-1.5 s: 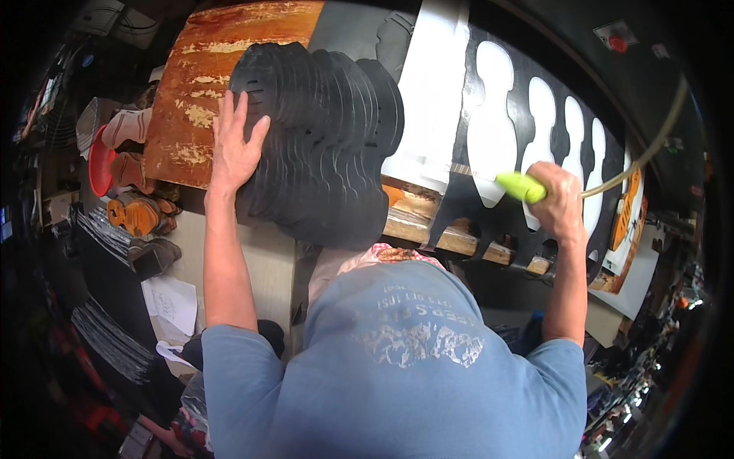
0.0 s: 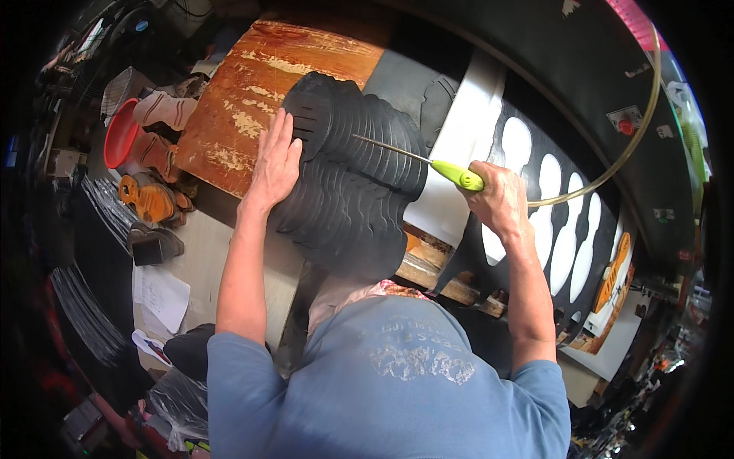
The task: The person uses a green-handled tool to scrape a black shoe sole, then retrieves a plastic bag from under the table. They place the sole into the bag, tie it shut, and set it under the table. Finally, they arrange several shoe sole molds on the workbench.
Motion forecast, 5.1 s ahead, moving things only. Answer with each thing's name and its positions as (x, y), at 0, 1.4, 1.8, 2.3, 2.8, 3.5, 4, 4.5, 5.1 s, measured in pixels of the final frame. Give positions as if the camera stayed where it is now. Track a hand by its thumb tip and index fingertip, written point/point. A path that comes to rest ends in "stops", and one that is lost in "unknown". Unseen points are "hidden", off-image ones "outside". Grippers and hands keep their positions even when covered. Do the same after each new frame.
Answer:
green-handled air gun: (456, 176) (417, 204) hidden hidden hidden outside outside outside hidden
stack of black shoe soles: (344, 172) (344, 172) (344, 172) (344, 172) (353, 177) (321, 152) (283, 133) (303, 132) (303, 147)
left hand: (295, 142)/(287, 113) (294, 144)/(288, 118) (297, 148)/(288, 120) (301, 144)/(289, 116) (306, 145)/(292, 117) (286, 138)/(287, 115) (249, 133)/(271, 114) (289, 152)/(295, 110) (320, 157)/(300, 105)
right hand: (466, 182)/(473, 180) (438, 214)/(443, 207) (592, 22)/(611, 23) unknown

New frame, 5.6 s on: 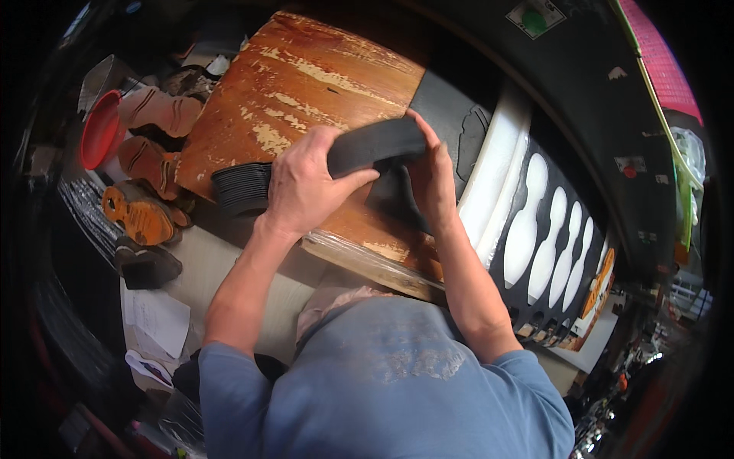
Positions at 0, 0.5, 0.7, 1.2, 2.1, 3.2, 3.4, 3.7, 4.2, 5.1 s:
stack of black shoe soles: (338, 157) (289, 213) (285, 277) (235, 386) (223, 371) (220, 374) (219, 377) (219, 376) (230, 369) (224, 374)
left hand: (372, 172)/(341, 137) (214, 221)/(233, 190) (230, 316)/(241, 281) (213, 419)/(211, 396) (222, 399)/(222, 384) (216, 402)/(218, 387) (215, 404)/(217, 386) (216, 402)/(217, 385) (222, 403)/(226, 385) (243, 403)/(245, 391)
right hand: (443, 142)/(407, 115) (322, 299)/(328, 242) (336, 344)/(322, 309) (284, 423)/(270, 385) (365, 331)/(371, 317) (410, 305)/(418, 302) (433, 293)/(439, 286) (402, 305)/(401, 295) (259, 385)/(248, 351) (228, 403)/(223, 367)

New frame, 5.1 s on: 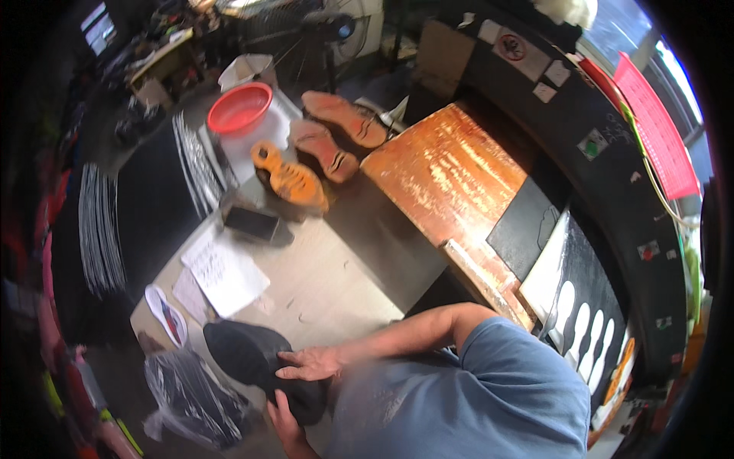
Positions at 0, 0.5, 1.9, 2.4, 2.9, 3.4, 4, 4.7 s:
stack of black shoe soles: (262, 361) (257, 361) (257, 361) (260, 377) (260, 369) (253, 357) stops
left hand: (276, 391)/(276, 386) (251, 349)/(237, 346) (217, 369)/(201, 369) (215, 380)/(202, 380) (216, 369)/(201, 362) (286, 346)/(279, 329) (368, 353)/(364, 337) (354, 282)/(342, 268)
right hand: (274, 376)/(278, 348) (629, 298)/(556, 366) (486, 8)/(488, 2) (496, 11)/(503, 7) (480, 1)/(484, 2) (431, 38)/(429, 30) (401, 176)/(400, 171) (395, 123)/(389, 116)

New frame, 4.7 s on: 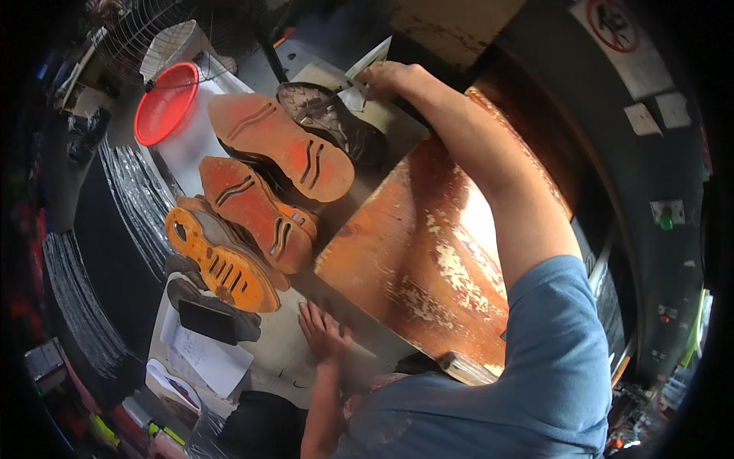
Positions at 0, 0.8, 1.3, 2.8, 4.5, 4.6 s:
small white plastic wad: (354, 96) (371, 102) (368, 88) (277, 457) (299, 260) (299, 260)
left hand: (343, 326)/(326, 314) (351, 328)/(334, 314) (349, 324)/(331, 304) outside/(257, 452) (335, 430)/(337, 414) (338, 432)/(339, 416)
right hand: (370, 98)/(359, 85) (365, 93)/(360, 82) (358, 89)/(356, 84) outside (330, 276)/(331, 262) (337, 288)/(338, 271)

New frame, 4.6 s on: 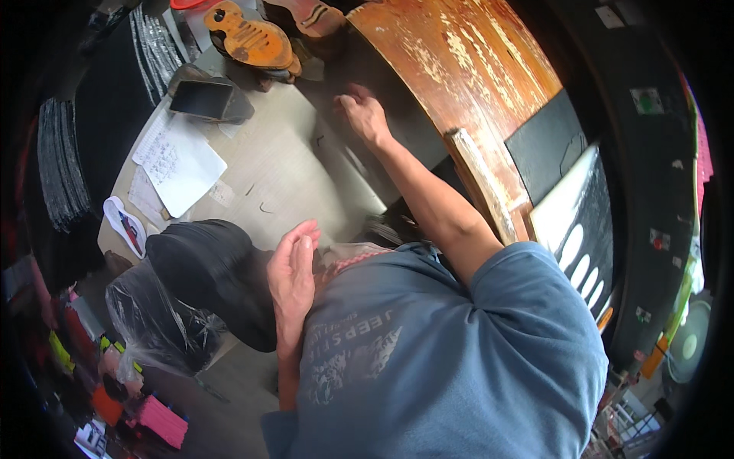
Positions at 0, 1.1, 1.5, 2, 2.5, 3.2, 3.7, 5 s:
clear plastic bag: hidden hidden hidden hidden hidden (435, 226) (414, 247) (411, 243)
crumpled clear plastic bag: hidden hidden hidden hidden (465, 153) (452, 197) (452, 218) (453, 177)
left hand: (305, 235)/(311, 222) (418, 193)/(411, 181) (424, 186)/(417, 173) (446, 226)/(449, 205) (442, 220)/(443, 204) (421, 210)/(427, 205) (377, 239)/(381, 229) (393, 231)/(399, 221)
right hand: (341, 97)/(344, 93) (455, 154)/(445, 143) (468, 147)/(452, 138) (471, 182)/(480, 178) (460, 160)/(463, 160) (425, 263)/(428, 256) (453, 241)/(450, 234) (480, 192)/(485, 185)

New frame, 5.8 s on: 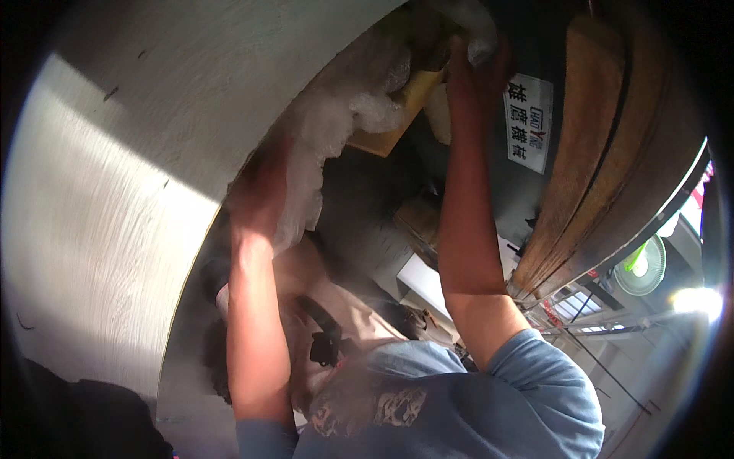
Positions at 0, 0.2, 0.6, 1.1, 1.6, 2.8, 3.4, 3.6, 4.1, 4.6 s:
clear plastic bag: (300, 178) (308, 169) (318, 169) (390, 121) (403, 143) (438, 94) hidden hidden hidden hidden
small crumpled plastic bag: (473, 29) (471, 13) (462, 41) (455, 33) (480, 37) hidden (486, 22) (486, 22) hidden hidden
left hand: (287, 134)/(263, 113) (287, 136)/(270, 120) (289, 141)/(269, 127) (381, 115)/(371, 94) (386, 105)/(392, 97) (382, 156)/(379, 116) (322, 188)/(324, 174) (311, 194)/(313, 179) (305, 233)/(301, 220) (311, 248)/(309, 236)
right hand: (451, 44)/(467, 35) (450, 18)/(468, 12) (491, 79)/(494, 70) (447, 65)/(456, 44) (421, 57)/(431, 35) (433, 104)/(449, 77) (387, 10)/(395, 0) (389, 8)/outside (406, 53)/(403, 43) (397, 46)/(384, 40)

